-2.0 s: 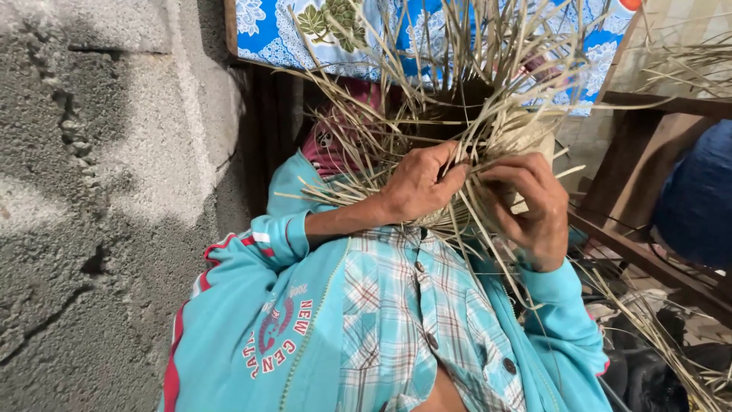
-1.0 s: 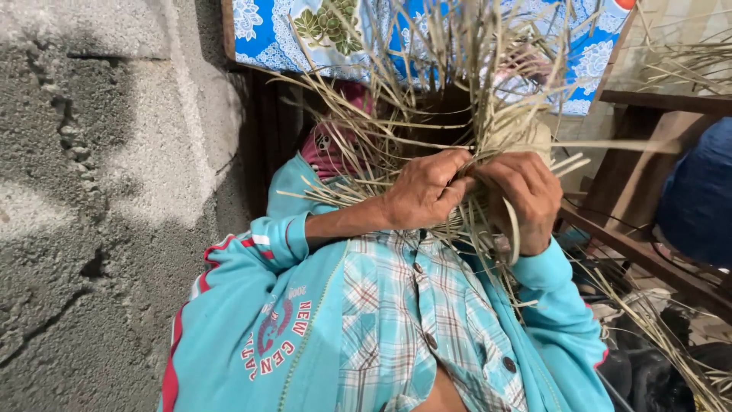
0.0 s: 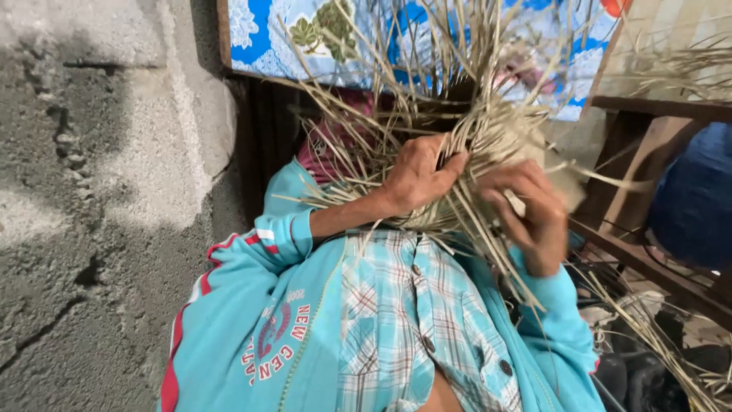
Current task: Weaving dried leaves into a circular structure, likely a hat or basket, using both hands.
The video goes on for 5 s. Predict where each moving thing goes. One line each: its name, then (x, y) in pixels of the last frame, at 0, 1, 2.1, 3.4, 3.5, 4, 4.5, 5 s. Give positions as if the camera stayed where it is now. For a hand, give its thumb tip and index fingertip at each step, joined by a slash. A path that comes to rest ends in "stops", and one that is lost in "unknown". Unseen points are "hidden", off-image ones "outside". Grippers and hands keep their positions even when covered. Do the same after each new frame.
left hand: (464, 148)/(452, 168) (464, 163)/(465, 164) (467, 161)/(441, 179) (441, 187)/(438, 184) (434, 178)/(434, 179) (431, 188)/(435, 185) (407, 186)/(418, 181) (418, 188)/(437, 176)
right hand: (479, 193)/(479, 190) (473, 155)/(471, 148) (449, 207)/(457, 199) (388, 273)/(374, 272) (402, 274)/(380, 271) (466, 197)/(465, 192) (478, 186)/(471, 179) (447, 199)/(439, 189)

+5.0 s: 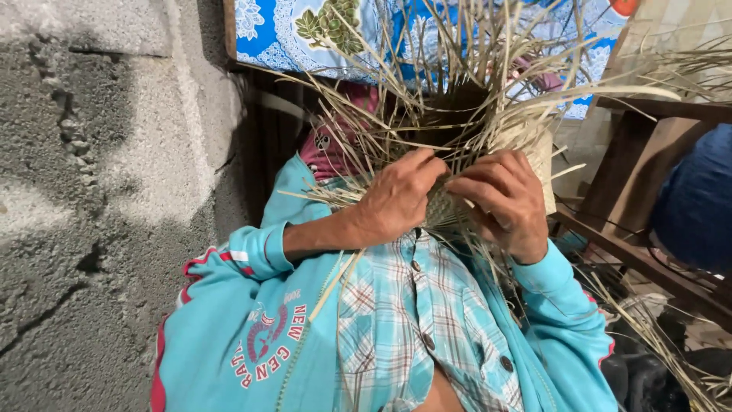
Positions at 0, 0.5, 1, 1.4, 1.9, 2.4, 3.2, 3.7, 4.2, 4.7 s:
left hand: (423, 183)/(442, 172) (430, 175)/(444, 176) (450, 192)/(458, 184) (455, 189)/(453, 182) (460, 195)/(459, 186) (460, 180)/(455, 183) (454, 168)/(451, 181) (456, 180)/(449, 182) (454, 164)/(448, 189) (463, 159)/(448, 172)
right hand: (452, 194)/(445, 183) (461, 167)/(461, 163) (467, 168)/(462, 165) (492, 163)/(487, 162) (486, 173)/(487, 175) (485, 175)/(486, 178) (462, 171)/(462, 161) (461, 163)/(469, 164) (465, 187)/(464, 185) (480, 191)/(475, 180)

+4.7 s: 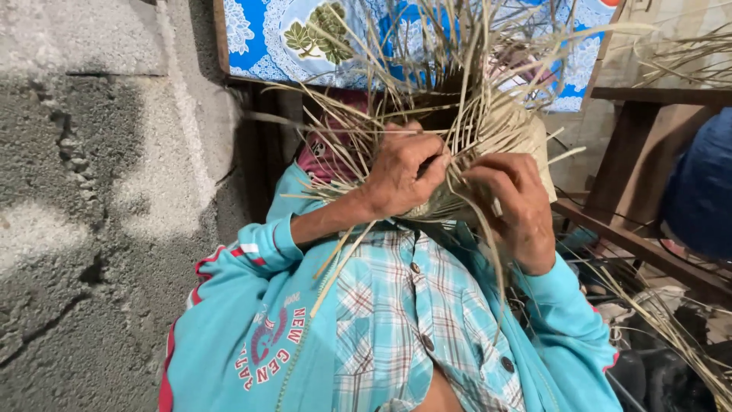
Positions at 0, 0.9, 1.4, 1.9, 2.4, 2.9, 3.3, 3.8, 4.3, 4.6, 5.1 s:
partly woven dried-leaf basket: (468, 147) (457, 154) (429, 168) (432, 175) (428, 174) (436, 172) stops
left hand: (447, 155)/(435, 169) (445, 171)/(442, 172) (408, 170)/(397, 176) (404, 186)/(404, 183) (399, 184)/(399, 188) (409, 179)/(410, 178) (409, 180)/(409, 179) (411, 191)/(411, 192) (418, 206)/(421, 199) (415, 213)/(420, 206) (417, 192)/(413, 199)
right hand: (467, 186)/(461, 175) (449, 162)/(448, 161) (410, 174)/(414, 167) (422, 192)/(416, 188) (406, 185)/(399, 179) (425, 201)/(418, 195) (425, 206)/(424, 194) (425, 217)/(427, 196) (425, 203)/(420, 197) (433, 181)/(427, 180) (432, 185)/(423, 181)

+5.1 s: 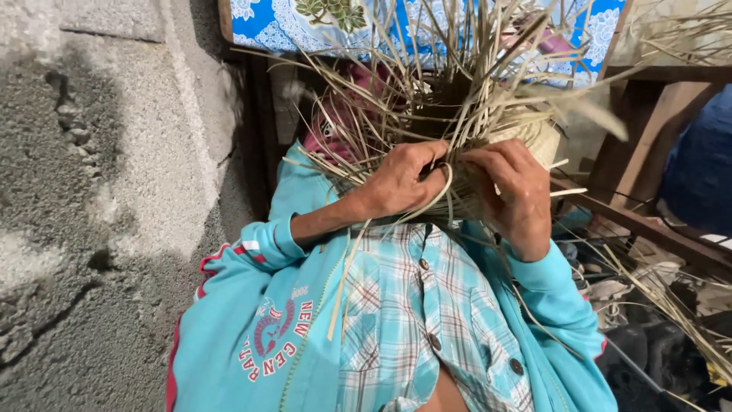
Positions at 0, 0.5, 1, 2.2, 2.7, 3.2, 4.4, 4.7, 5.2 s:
left hand: (447, 168)/(442, 176) (443, 159)/(449, 169) (459, 167)/(452, 172) (457, 179)/(459, 179) (458, 180)/(441, 189) (461, 175)/(461, 180) (473, 161)/(456, 176) (474, 173)/(464, 182) (470, 162)/(461, 171)
right hand: (467, 160)/(458, 155) (455, 175)/(462, 165) (472, 178)/(482, 178) (478, 194)/(473, 179) (512, 159)/(506, 165) (476, 168)/(477, 165) (671, 264)/(608, 281) (473, 157)/(479, 154) (455, 180)/(458, 176)

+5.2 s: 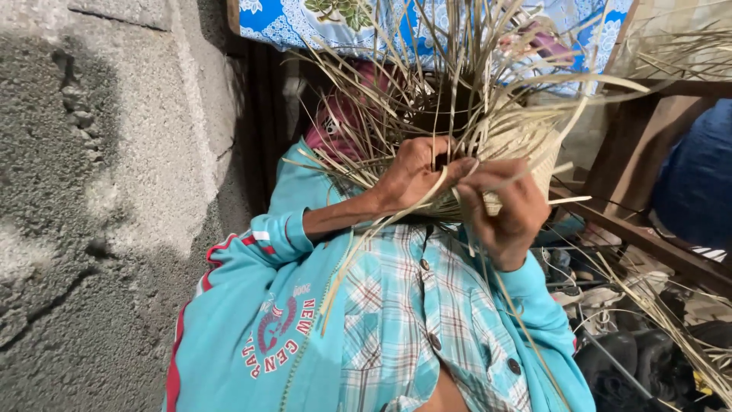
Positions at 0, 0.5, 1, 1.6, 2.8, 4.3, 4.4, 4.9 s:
left hand: (477, 164)/(466, 172) (436, 158)/(431, 156) (412, 165)/(424, 155) (412, 166)/(410, 164) (433, 167)/(438, 170) (446, 169)/(437, 176) (445, 171)/(436, 179) (445, 163)/(430, 176)
right hand: (461, 181)/(464, 177) (446, 176)/(437, 174) (432, 164)/(425, 156) (421, 178)/(419, 173) (458, 162)/(451, 164) (483, 173)/(480, 168) (495, 154)/(492, 151) (539, 158)/(536, 152)

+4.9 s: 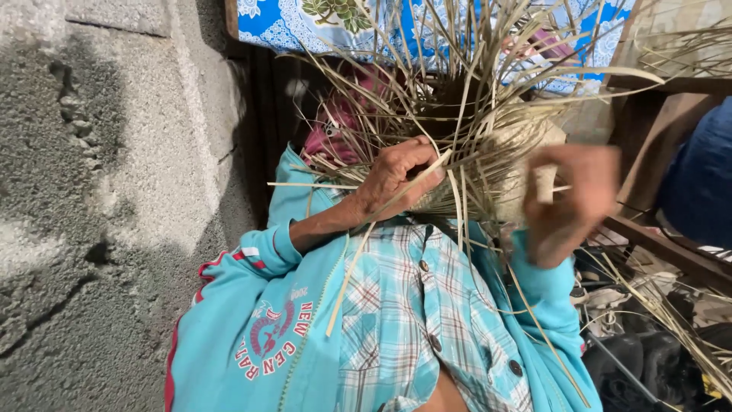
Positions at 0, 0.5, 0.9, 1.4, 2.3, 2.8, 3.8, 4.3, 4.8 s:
left hand: (443, 166)/(428, 178) (446, 165)/(434, 182) (447, 166)/(438, 178) (449, 173)/(442, 181) (443, 166)/(445, 172) (448, 159)/(444, 171) (460, 163)/(448, 172) (458, 161)/(450, 165) (458, 165)/(453, 170)
right hand: (538, 160)/(536, 154) (475, 174)/(481, 172) (470, 165)/(476, 159) (452, 173)/(453, 161) (455, 167)/(451, 164) (451, 187)/(450, 177) (475, 173)/(481, 155) (492, 165)/(507, 152) (466, 190)/(472, 172)

